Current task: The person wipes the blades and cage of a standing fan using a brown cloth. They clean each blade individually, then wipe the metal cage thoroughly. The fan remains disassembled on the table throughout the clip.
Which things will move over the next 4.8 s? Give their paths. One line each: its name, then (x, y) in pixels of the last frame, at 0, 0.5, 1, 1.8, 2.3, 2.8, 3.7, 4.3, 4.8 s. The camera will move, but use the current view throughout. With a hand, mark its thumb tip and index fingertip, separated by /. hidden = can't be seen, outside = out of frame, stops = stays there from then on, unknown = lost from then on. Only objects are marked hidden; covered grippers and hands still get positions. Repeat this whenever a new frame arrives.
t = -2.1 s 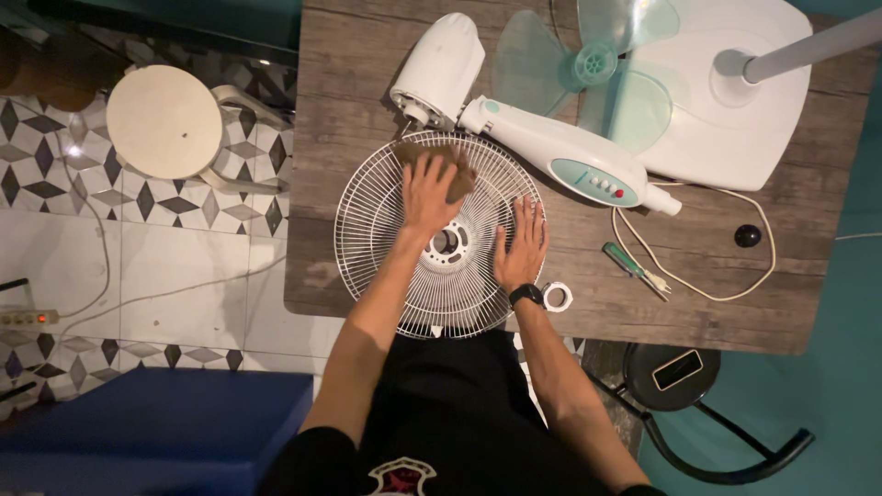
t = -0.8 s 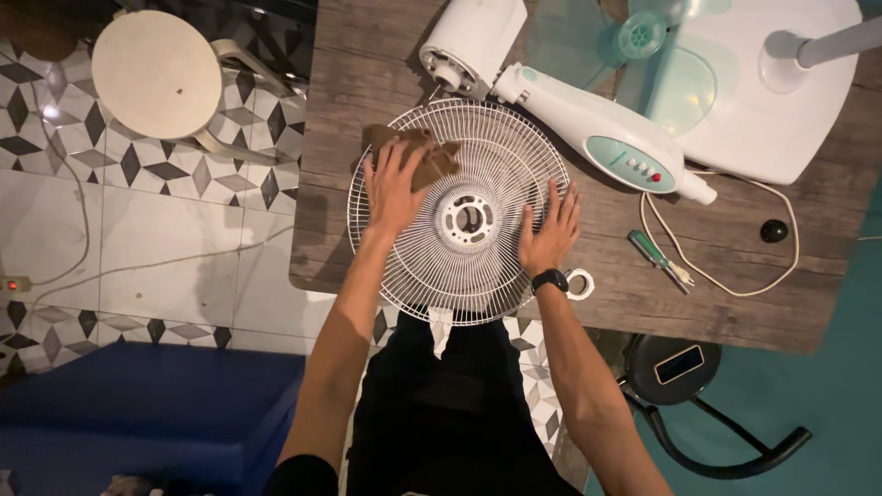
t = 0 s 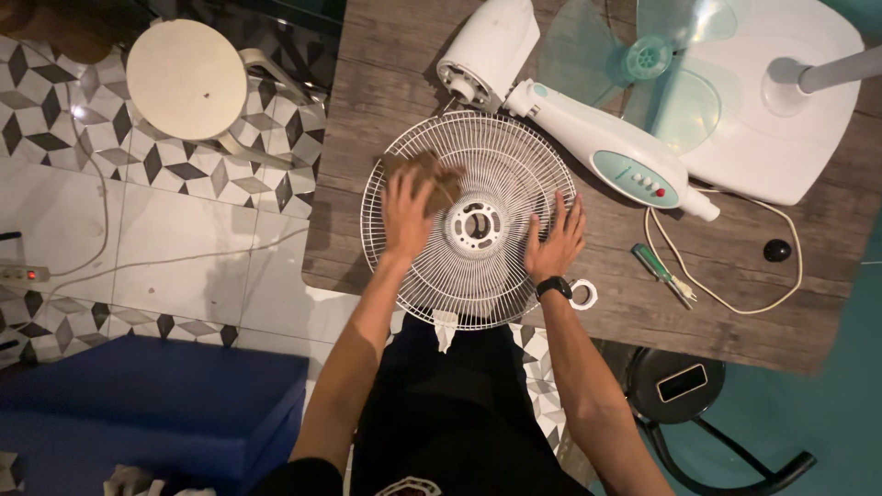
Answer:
brown cloth: (423, 180) (393, 146) (395, 153) (380, 152) (385, 163) (404, 193) (409, 197) (459, 251) (535, 259)
left hand: (434, 217)/(433, 178) (409, 174)/(395, 140) (412, 186)/(412, 157) (401, 184)/(398, 155) (406, 188)/(399, 167) (418, 222)/(427, 203) (437, 227)/(430, 203) (490, 341)/(532, 325) outside
right hand: (533, 215)/(560, 190) (533, 218)/(559, 193) (532, 218)/(559, 194) (533, 217)/(560, 192) (534, 218)/(561, 193) (533, 218)/(560, 193) (507, 234)/(542, 199) (464, 278)/(472, 252) (518, 289)/(539, 259)

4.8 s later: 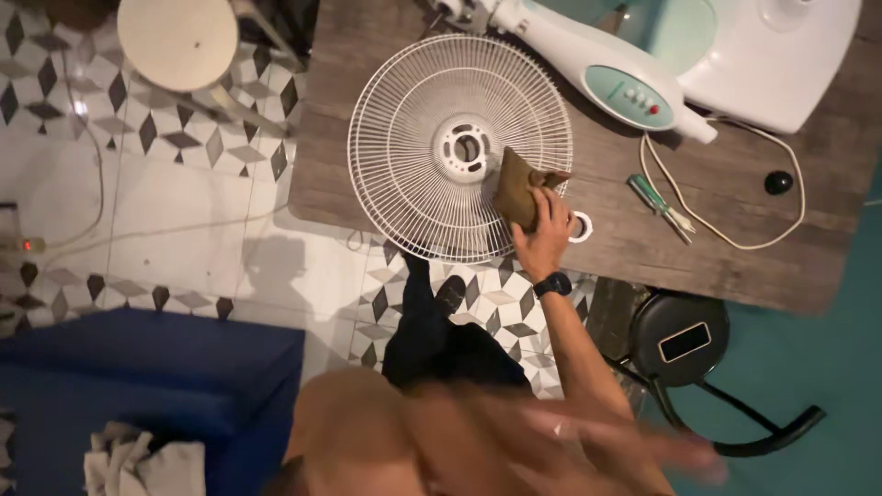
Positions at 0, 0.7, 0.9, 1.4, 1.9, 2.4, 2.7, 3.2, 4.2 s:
brown cloth: (525, 190) (461, 186) (436, 165) (405, 174) (400, 177) (428, 201) (375, 167) (399, 182) (397, 154)
left hand: outside (482, 218)/(479, 199) (457, 197)/(454, 174) (435, 199)/(429, 177) (430, 197)/(421, 182) (453, 231)/(452, 204) (410, 183)/(400, 166) (426, 203)/(422, 178) (430, 171)/(423, 157)
right hand: (510, 225)/(529, 189) (525, 184)/(550, 159) (521, 183)/(549, 159) (517, 182)/(554, 159) (521, 171)/(559, 148) stops

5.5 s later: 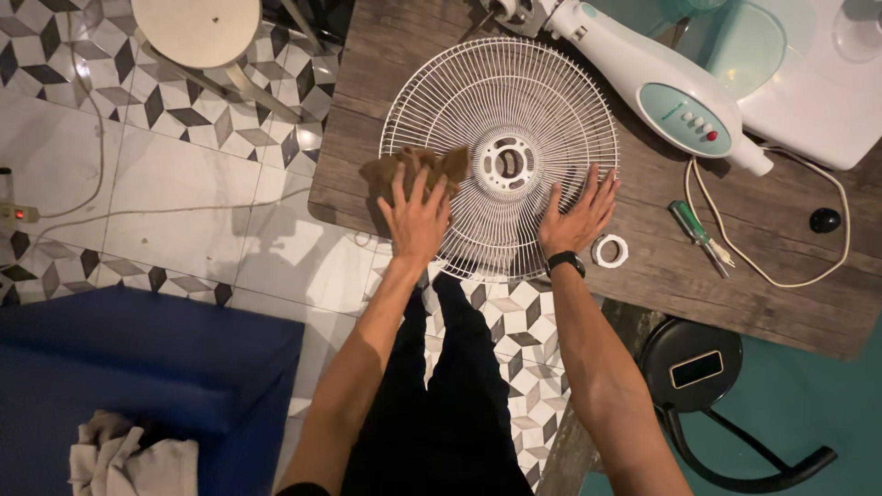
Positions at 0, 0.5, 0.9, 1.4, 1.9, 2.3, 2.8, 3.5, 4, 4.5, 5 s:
brown cloth: (415, 172) (415, 160) (464, 210) (449, 203) (446, 205) (417, 175) (397, 178) (429, 202) (430, 198) (420, 215) (412, 220)
left hand: (452, 204)/(449, 183) (439, 195)/(439, 168) (486, 245)/(489, 220) (467, 230)/(484, 210) (473, 232)/(474, 210) (445, 205)/(437, 185) (426, 196)/(410, 183) (457, 227)/(449, 197) (458, 224)/(452, 201) (453, 239)/(441, 210) (445, 246)/(437, 218)

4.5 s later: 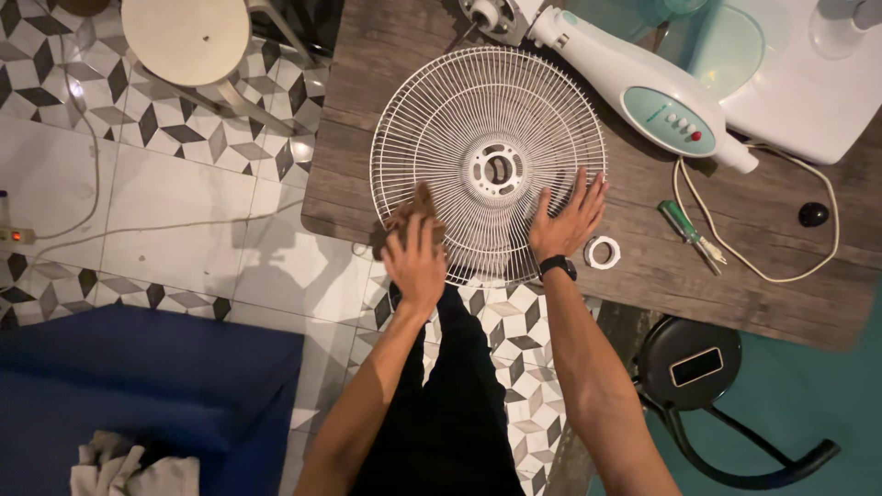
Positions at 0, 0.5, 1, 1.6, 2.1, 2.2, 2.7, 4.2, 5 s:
brown cloth: (409, 223) (401, 229) (425, 200) (387, 128) (384, 129) (392, 136) (376, 143) (408, 198) (416, 206)
left hand: (442, 246)/(430, 218) (435, 254)/(426, 226) (454, 228)/(449, 202) (418, 146)/(411, 121) (416, 150)/(404, 128) (426, 160)/(414, 138) (413, 163)/(396, 143) (439, 226)/(431, 201) (459, 242)/(448, 220)

